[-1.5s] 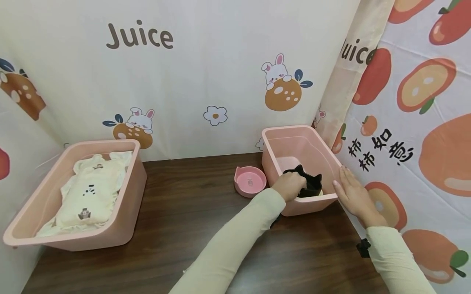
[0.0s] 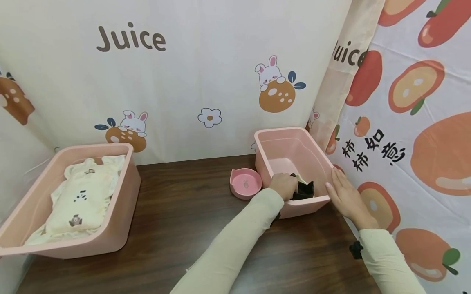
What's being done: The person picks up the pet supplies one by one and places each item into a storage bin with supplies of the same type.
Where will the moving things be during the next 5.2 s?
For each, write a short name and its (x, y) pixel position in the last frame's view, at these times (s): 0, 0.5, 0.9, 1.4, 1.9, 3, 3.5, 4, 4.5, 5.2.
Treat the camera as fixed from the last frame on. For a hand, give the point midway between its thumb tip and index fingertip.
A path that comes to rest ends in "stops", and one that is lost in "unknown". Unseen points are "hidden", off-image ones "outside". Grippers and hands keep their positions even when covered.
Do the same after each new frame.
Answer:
left hand: (295, 194) (294, 194) (293, 193) (292, 195) (299, 188) (290, 183) (264, 175) (244, 191) (239, 193) (241, 195)

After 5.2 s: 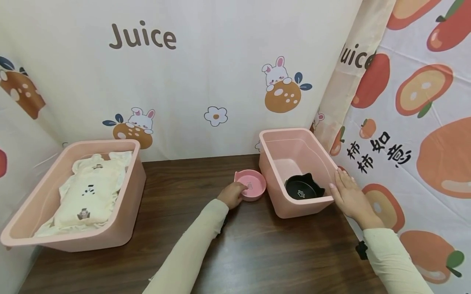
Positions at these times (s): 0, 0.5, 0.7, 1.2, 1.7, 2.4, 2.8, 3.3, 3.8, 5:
pink cat-ear pet bowl: (250, 185) (250, 185) (249, 187) (249, 188) (248, 192) (248, 195) (245, 195) (246, 184) (255, 165) (302, 157)
left hand: (245, 194) (244, 194) (243, 197) (246, 203) (247, 206) (250, 211) (249, 206) (247, 193) (256, 177) (299, 171)

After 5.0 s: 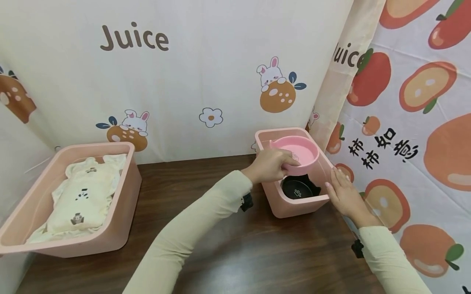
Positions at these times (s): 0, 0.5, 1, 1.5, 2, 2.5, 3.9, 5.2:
pink cat-ear pet bowl: (295, 155) (303, 169) (301, 176) (300, 181) (299, 183) (298, 184) (305, 185) hidden
left hand: (294, 169) (301, 181) (301, 188) (300, 193) (300, 193) (299, 193) (301, 189) unknown

